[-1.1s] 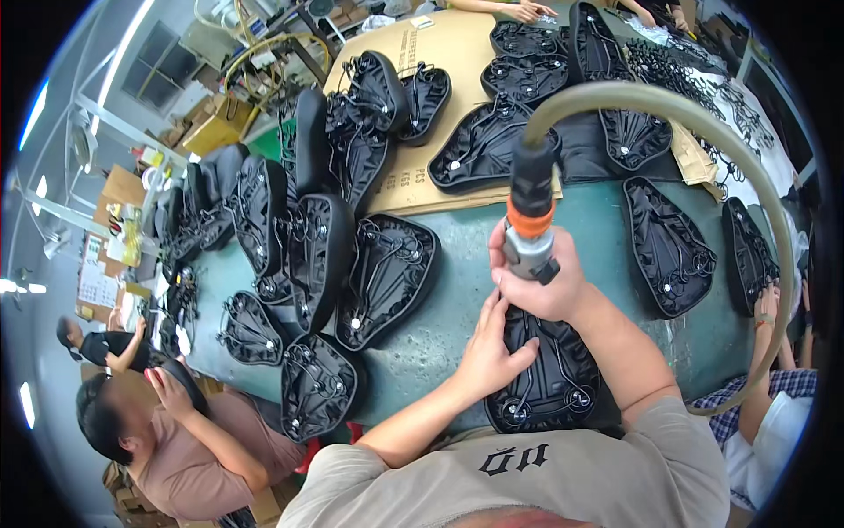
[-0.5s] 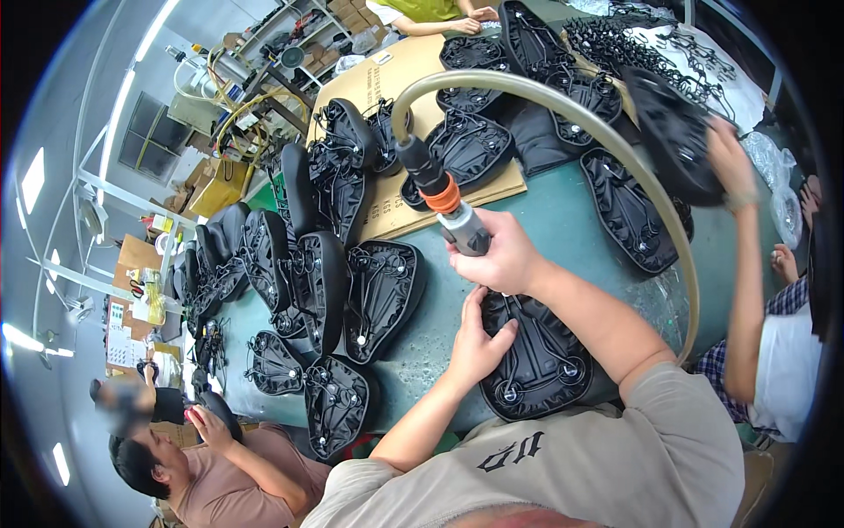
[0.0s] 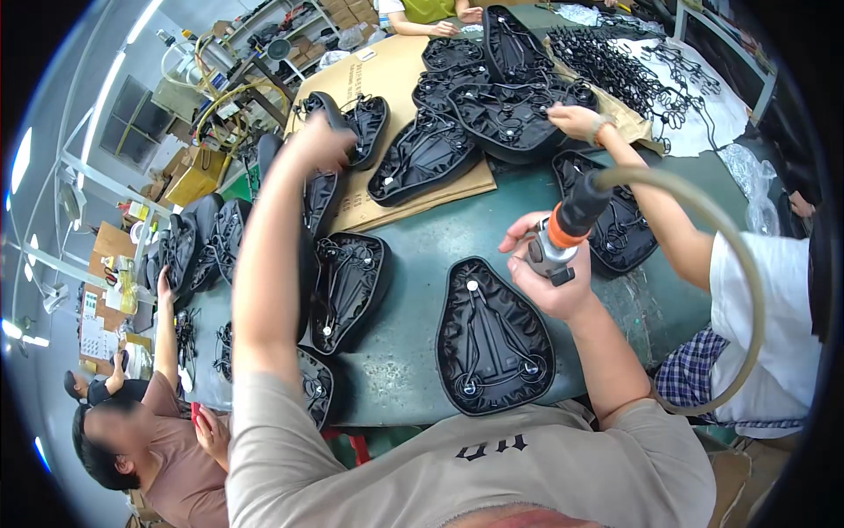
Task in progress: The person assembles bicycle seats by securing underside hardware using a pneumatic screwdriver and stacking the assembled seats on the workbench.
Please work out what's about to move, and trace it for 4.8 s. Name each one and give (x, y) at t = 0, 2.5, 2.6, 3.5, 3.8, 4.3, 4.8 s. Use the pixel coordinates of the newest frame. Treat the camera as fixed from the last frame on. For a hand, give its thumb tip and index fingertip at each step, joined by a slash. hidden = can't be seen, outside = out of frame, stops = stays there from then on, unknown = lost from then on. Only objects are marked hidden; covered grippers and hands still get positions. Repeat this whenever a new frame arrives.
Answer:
pneumatic screwdriver with orange collar: (557, 244) (580, 257) (581, 257) (620, 251) (584, 235) (599, 213) (544, 202)
black bicycle seat: (491, 341) (491, 341) (491, 341) (468, 318) stops
left hand: (349, 137)/(329, 127) (372, 281)/(355, 243) (380, 266)/(356, 221) (456, 316)/(459, 301) (454, 307)/(460, 293) stops
right hand: (512, 264)/(514, 235) (531, 277)/(542, 238) (532, 277)/(542, 239) (551, 263)/(564, 219) (528, 256)/(536, 209) (547, 237)/(550, 203) (496, 239)/(497, 212)

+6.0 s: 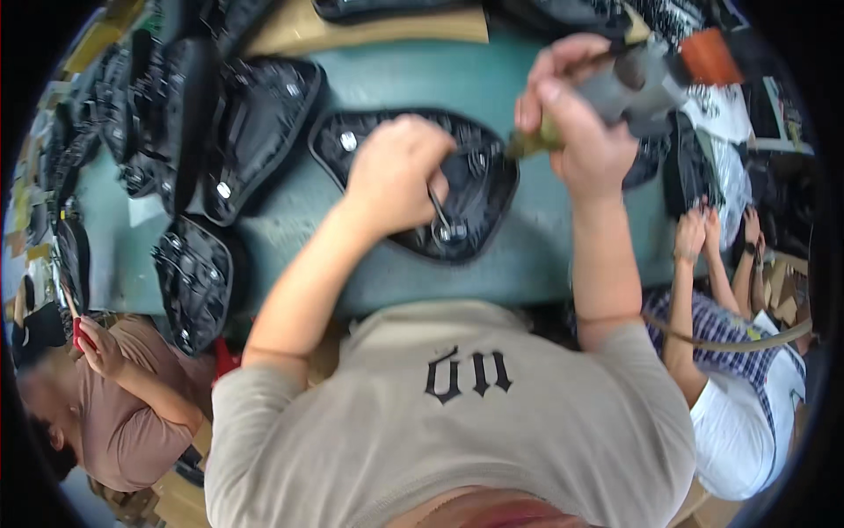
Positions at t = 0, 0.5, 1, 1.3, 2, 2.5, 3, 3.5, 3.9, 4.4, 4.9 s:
pneumatic screwdriver with orange collar: (633, 86) (645, 112) (584, 76) (683, 190) (689, 226) (617, 189) (681, 292) (606, 158) (596, 162) (591, 153) (600, 150)
black bicycle seat: (425, 181) (423, 180) (430, 192) (427, 178) (430, 152) (417, 158) (420, 157) (174, 168) (151, 258) (143, 256) (143, 256)
black bicycle seat: (389, 7) (389, 7) (389, 7) (389, 7) (389, 7) (389, 7) (389, 7) (389, 7) (389, 7) (389, 7) (409, 9)
left hand: (428, 171)/(444, 149) (423, 171)/(442, 149) (432, 185)/(439, 167) (430, 173)/(433, 155) (431, 147)/(423, 116) (426, 151)/(421, 124) (423, 160)/(412, 127) (153, 232)/(129, 233) (137, 264)/(133, 291) (417, 15)/outside (416, 5)/outside
right hand: (544, 85)/(552, 56) (556, 110)/(571, 97) (511, 96)/(519, 66) (598, 143)/(631, 114) (610, 188)/(639, 124) (517, 164)/(545, 138) (587, 226)/(635, 194) (548, 148)/(563, 125) (539, 156)/(560, 126) (533, 151)/(561, 107) (542, 145)/(568, 113)

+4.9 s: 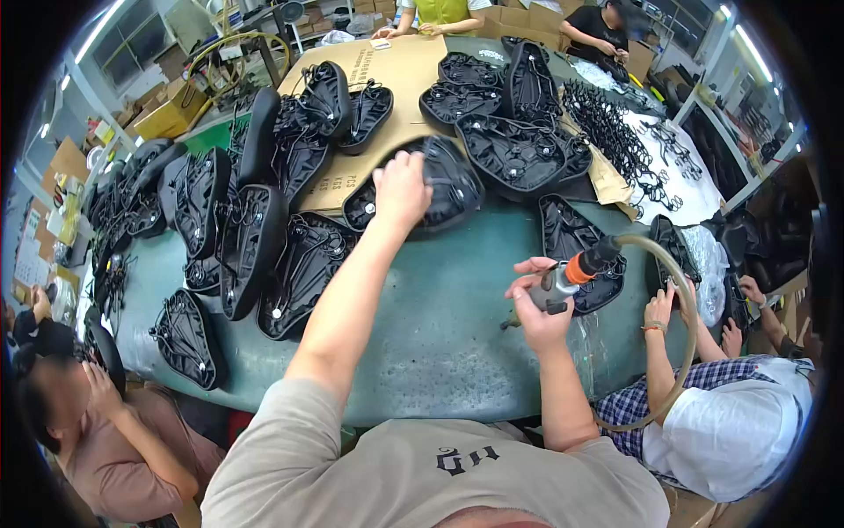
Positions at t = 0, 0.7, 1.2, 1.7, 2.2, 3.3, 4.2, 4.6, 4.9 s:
pneumatic screwdriver with orange collar: (558, 284) (567, 245) (508, 234) (473, 223) (596, 282) (592, 297) (546, 319) (538, 325) (551, 286)
black bicycle seat: (422, 189) (447, 371) (445, 369) (444, 364) (434, 361) (430, 331) (424, 321) (429, 321) (443, 320)
left hand: (426, 186)/(418, 162) (457, 366)/(475, 354) (451, 370)/(475, 355) (451, 362)/(473, 349) (442, 351)/(450, 335) (427, 308)/(421, 295) (428, 329)/(412, 302) (429, 325)/(418, 300) (436, 323)/(425, 306)
right hand: (515, 290)/(531, 262) (509, 248)/(510, 239) (451, 249)/(459, 220) (433, 249)/(437, 243) (532, 282)/(535, 244) (552, 297)/(540, 254) (483, 324)/(501, 302) (488, 325)/(495, 300) (503, 296)/(513, 276)

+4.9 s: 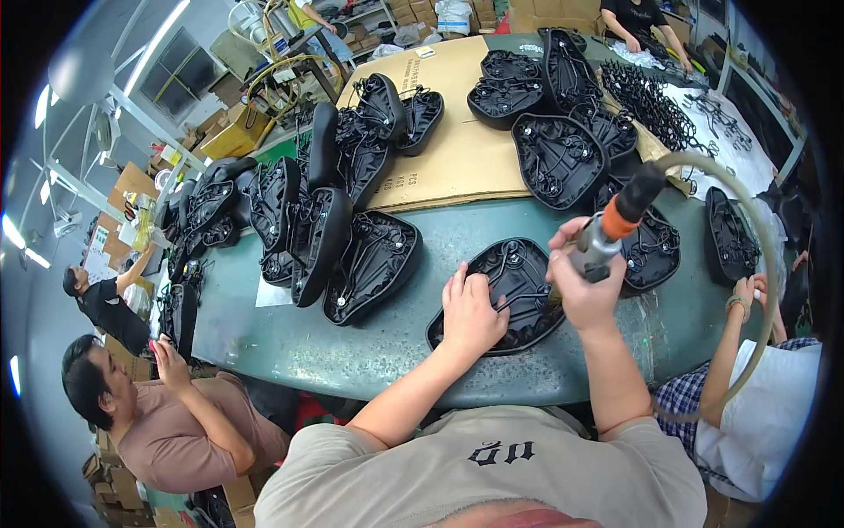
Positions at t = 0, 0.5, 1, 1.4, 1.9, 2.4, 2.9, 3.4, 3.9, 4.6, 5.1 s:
pneumatic screwdriver with orange collar: (596, 248) (663, 269) (594, 241) (609, 255) (590, 246) (615, 279) (613, 254) (612, 227) (565, 204) (526, 199) (636, 245)
black bicycle seat: (504, 298) (508, 304) (287, 333) (259, 337) (262, 327) stops
black bicycle seat: (559, 160) (559, 160) (559, 160) (559, 160) (559, 160) (552, 229) (505, 317) (515, 327) (512, 323) (518, 334) (496, 335)
left hand: (497, 302)/(486, 285) (491, 318)/(478, 293) (277, 352)/(262, 353) (258, 324)/(240, 344) (536, 211)/(522, 172) (524, 232)/(511, 232) (493, 341)/(484, 332) (529, 348)/(540, 331) (522, 342)/(541, 327) (519, 337)/(539, 326) (467, 348)/(507, 321)
right hand: (551, 260)/(559, 240) (612, 261)/(627, 235) (558, 254)/(561, 231) (573, 259)/(584, 237) (549, 265)/(562, 229) (571, 280)/(586, 256) (569, 264)/(582, 234) (572, 239)/(580, 208) (512, 222)/(521, 200) (492, 217)/(496, 209) (581, 250)/(580, 218)

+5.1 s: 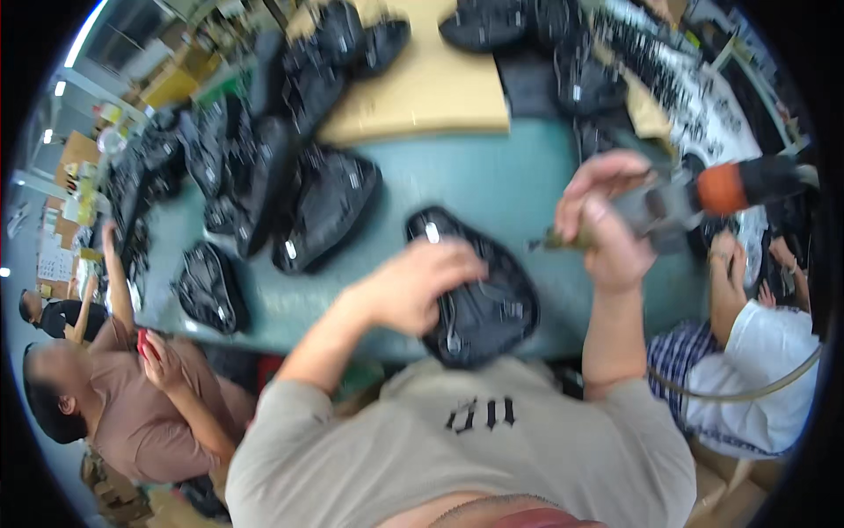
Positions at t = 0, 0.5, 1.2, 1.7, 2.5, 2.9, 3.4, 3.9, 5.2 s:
pneumatic screwdriver with orange collar: (653, 211) (628, 204) (596, 194) (564, 248) (537, 233) (615, 208) (659, 151) (659, 194) (521, 127)
black bicycle seat: (472, 290) (461, 258) (469, 275) (421, 246) (417, 249) (312, 272) (208, 282) (213, 291) (213, 291)
black bicycle seat: (706, 199) (706, 199) (706, 199) (706, 199) (706, 199) (706, 199) (706, 199) (706, 199) (484, 288)
left hand: (436, 300)/(481, 271) (441, 244)/(454, 226) (451, 268)/(459, 245) (418, 245)/(401, 225) (416, 248)/(403, 228) (284, 307)/(256, 288) (193, 276)/(181, 294) (491, 175)/(481, 149) (449, 268)/(439, 248)
right hand: (588, 204)/(588, 166) (596, 201)/(585, 154) (541, 184)/(545, 150) (560, 254)/(535, 187) (512, 242)/(511, 186) (563, 211)/(572, 177) (619, 148)/(655, 122) (625, 179)/(642, 170) (475, 153)/(474, 126)

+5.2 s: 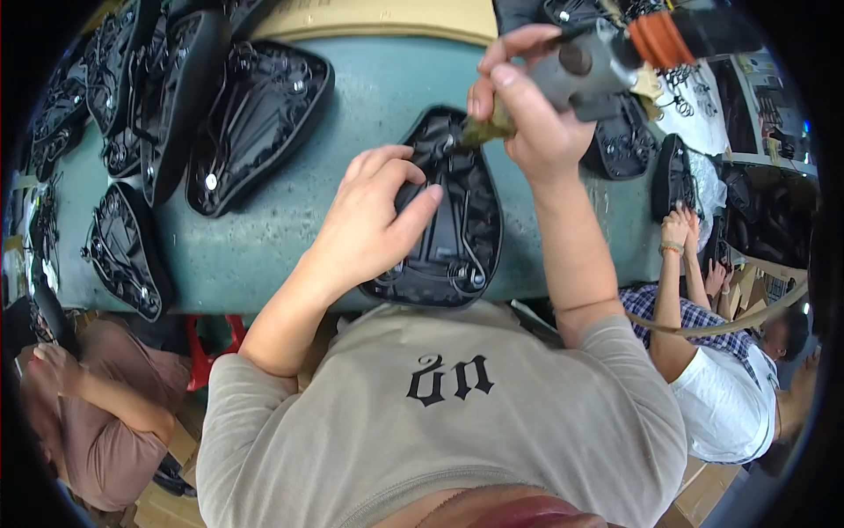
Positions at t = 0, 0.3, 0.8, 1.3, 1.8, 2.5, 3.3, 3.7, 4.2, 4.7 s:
pneumatic screwdriver with orange collar: (580, 73) (583, 96) (585, 75) (608, 85) (562, 134) (533, 145) stops
black bicycle seat: (438, 218) (429, 225) (422, 216) (422, 222) (422, 216) (421, 223) stops
left hand: (425, 207)/(411, 182) (419, 170)/(437, 135) (408, 155)/(406, 141) (413, 157)/(406, 147) (414, 145)/(407, 139) (418, 139)/(414, 132) (415, 155)/(420, 144) (410, 154)/(415, 143) (405, 150)/(406, 141) (406, 150)/(406, 142)
right hand: (500, 81)/(508, 49) (504, 87)/(526, 59) (508, 63)/(525, 27) (543, 66)/(560, 27) (542, 136)/(554, 122) (453, 164)/(441, 149) (429, 152)/(428, 149) (426, 150)/(423, 145) stops

